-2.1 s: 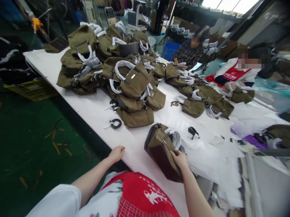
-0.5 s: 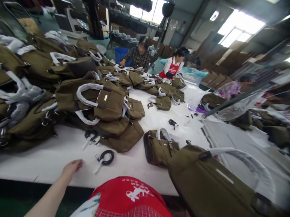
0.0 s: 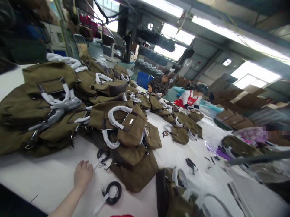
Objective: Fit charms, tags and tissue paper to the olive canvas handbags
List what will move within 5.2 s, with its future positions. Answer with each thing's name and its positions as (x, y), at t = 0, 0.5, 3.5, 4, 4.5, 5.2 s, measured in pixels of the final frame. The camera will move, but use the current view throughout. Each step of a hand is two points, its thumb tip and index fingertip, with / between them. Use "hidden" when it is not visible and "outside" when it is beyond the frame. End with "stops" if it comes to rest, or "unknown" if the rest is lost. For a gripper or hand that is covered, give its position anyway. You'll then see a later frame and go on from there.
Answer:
olive canvas handbag with brown base: hidden hidden (116, 120) (116, 120) (118, 119) (125, 128)

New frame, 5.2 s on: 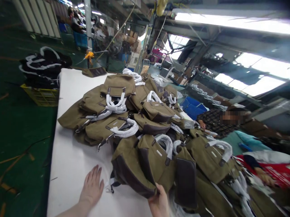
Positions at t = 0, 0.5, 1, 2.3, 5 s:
olive canvas handbag with brown base: (154, 164) (185, 153) (235, 135) hidden hidden
olive canvas handbag with wrapped handles: hidden hidden (146, 193) (146, 193) (159, 172)

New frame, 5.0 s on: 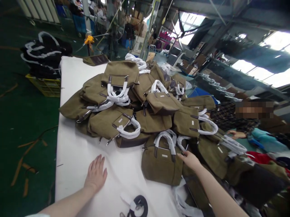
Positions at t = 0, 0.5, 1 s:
olive canvas handbag with wrapped handles: (162, 163) (160, 166) (162, 203)
right hand: (179, 152)/(183, 152) (169, 143)/(170, 144) (184, 195)/(185, 197)

